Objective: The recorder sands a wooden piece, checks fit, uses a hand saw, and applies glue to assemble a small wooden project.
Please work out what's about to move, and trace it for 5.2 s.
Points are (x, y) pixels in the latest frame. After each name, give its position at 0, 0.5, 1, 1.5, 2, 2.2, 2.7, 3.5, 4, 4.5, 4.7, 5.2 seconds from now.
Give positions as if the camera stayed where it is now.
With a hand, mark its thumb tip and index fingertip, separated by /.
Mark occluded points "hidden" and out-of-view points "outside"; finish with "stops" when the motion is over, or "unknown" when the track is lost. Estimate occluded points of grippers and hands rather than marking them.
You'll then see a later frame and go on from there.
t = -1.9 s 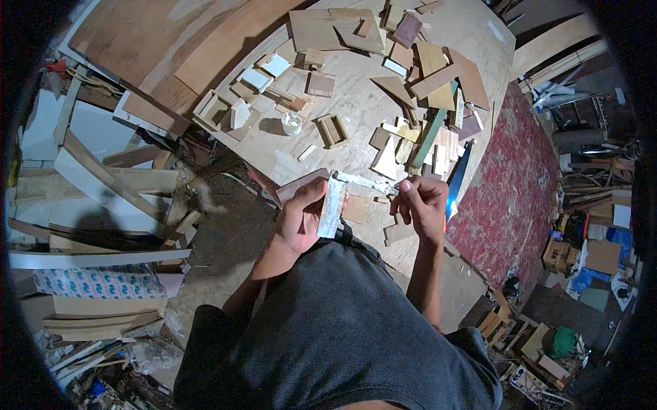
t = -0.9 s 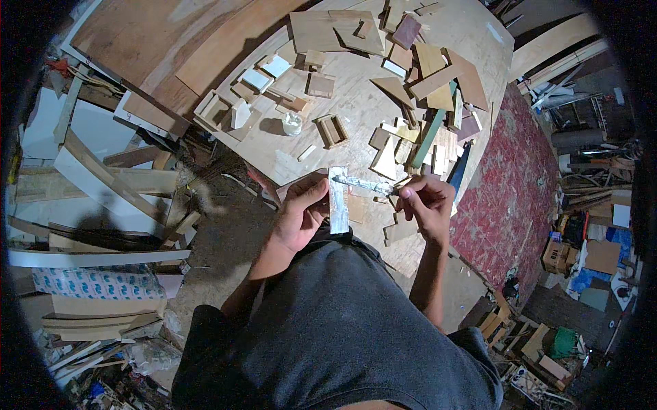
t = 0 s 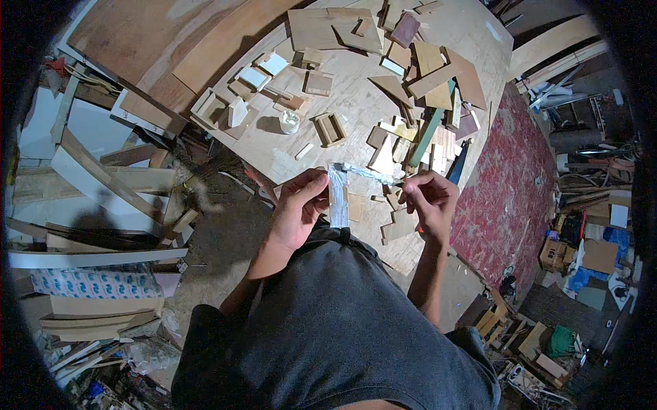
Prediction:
small white-coated rectangular wood piece: (338, 196) (346, 192) (344, 188) (344, 189) (348, 194) (349, 196) (345, 193) (349, 198) (348, 201) (350, 212) (347, 210) (346, 206)
thin glue-covered spreader stick: (373, 175) (379, 177) (380, 177) (378, 190) (382, 198) (383, 197) (381, 206) (379, 207) (378, 213) (382, 203) stops
left hand: (320, 177)/(330, 176) (332, 178)/(344, 174) (333, 177)/(342, 169) (330, 177)/(336, 170) (336, 185)/(341, 176) (337, 189)/(341, 180) (333, 186)/(336, 178) (338, 192)/(341, 185) (338, 195)/(340, 189) (342, 205)/(343, 197) (340, 204)/(341, 195) (337, 201)/(338, 193)
right hand: (405, 184)/(407, 186) (406, 185)/(409, 186) (408, 189)/(412, 190) (408, 199)/(412, 199) (413, 200)/(413, 208) (415, 196)/(415, 210) (409, 203)/(412, 222) (414, 199)/(416, 223) (409, 202)/(411, 223) (419, 194)/(417, 217) (411, 198)/(414, 221) (408, 198)/(410, 220)

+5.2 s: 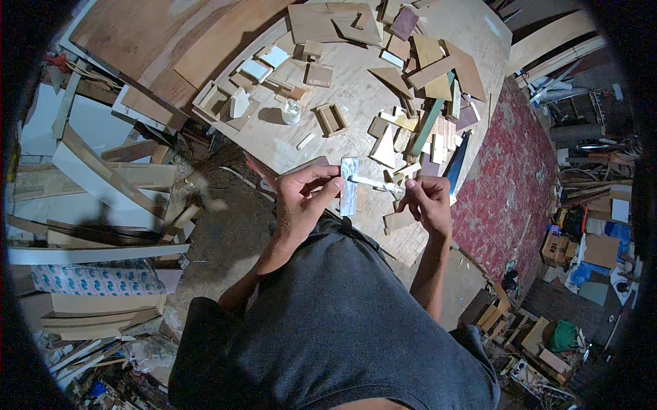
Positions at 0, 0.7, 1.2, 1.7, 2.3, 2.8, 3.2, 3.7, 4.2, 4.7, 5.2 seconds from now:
small white-coated rectangular wood piece: (349, 187) (345, 182) (347, 178) (348, 178) (350, 180) (346, 179) (347, 183) (347, 183) (328, 160) stops
thin glue-covered spreader stick: (380, 184) (377, 198) (380, 190) (378, 188) (380, 190) (380, 195) (374, 179) (377, 185) (359, 178) (370, 171) (366, 183)
left hand: (340, 181)/(341, 173) (336, 177)/(336, 168) (338, 174)/(339, 167) (338, 173)/(338, 165) (339, 173)/(340, 167) (336, 175)/(336, 165) (332, 174)/(336, 166) (336, 175)/(338, 158) (326, 178)/(308, 148) (325, 182)/(308, 154) (328, 181)/(312, 154)
right hand: (411, 180)/(412, 202) (403, 185)/(408, 205) (403, 184)/(406, 200) (404, 186)/(406, 197) (409, 189)/(411, 200) (410, 192)/(412, 204) (406, 180)/(409, 196) (406, 187)/(409, 199) (396, 194)/(394, 202) (397, 196)/(401, 197) (390, 209)/(401, 213)

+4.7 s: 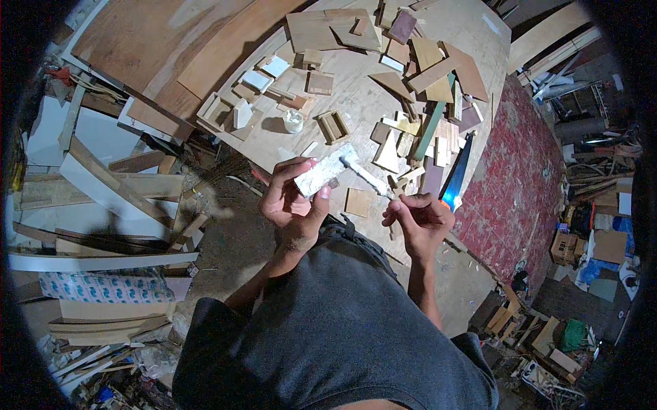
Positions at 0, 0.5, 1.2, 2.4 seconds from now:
small white-coated rectangular wood piece: (325, 170) (326, 170) (334, 172) (354, 174)
thin glue-covered spreader stick: (369, 178) (364, 190) (373, 189) (385, 185)
left hand: (323, 190)/(305, 164) (326, 190)/(309, 164) (333, 194)/(318, 164) (352, 194)/(335, 168)
right hand: (396, 201)/(400, 202) (389, 215)/(400, 218) (391, 217)/(403, 219) (403, 214)/(408, 214)

